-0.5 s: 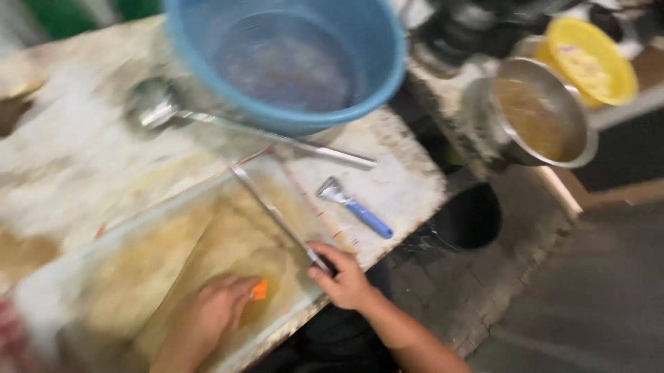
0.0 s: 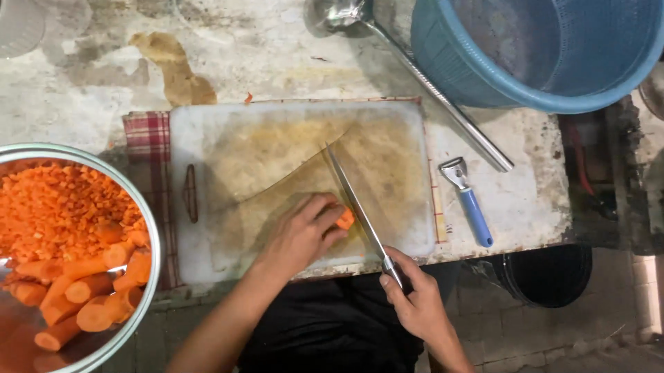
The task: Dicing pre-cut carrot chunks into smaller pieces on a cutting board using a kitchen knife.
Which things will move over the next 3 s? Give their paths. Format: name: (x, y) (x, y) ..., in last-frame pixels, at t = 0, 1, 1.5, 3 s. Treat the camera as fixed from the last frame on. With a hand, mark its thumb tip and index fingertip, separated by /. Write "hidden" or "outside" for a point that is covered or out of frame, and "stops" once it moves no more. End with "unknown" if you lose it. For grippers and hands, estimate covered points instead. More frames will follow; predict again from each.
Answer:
kitchen knife: (366, 221) (359, 240) (351, 223) (336, 219)
left hand: (346, 232)/(344, 213) (343, 236)/(345, 226) (336, 235)/(344, 227) (333, 235)/(338, 228)
right hand: (386, 277)/(385, 249) (384, 294)/(381, 263) (382, 283)/(381, 253) (364, 279)/(374, 274)

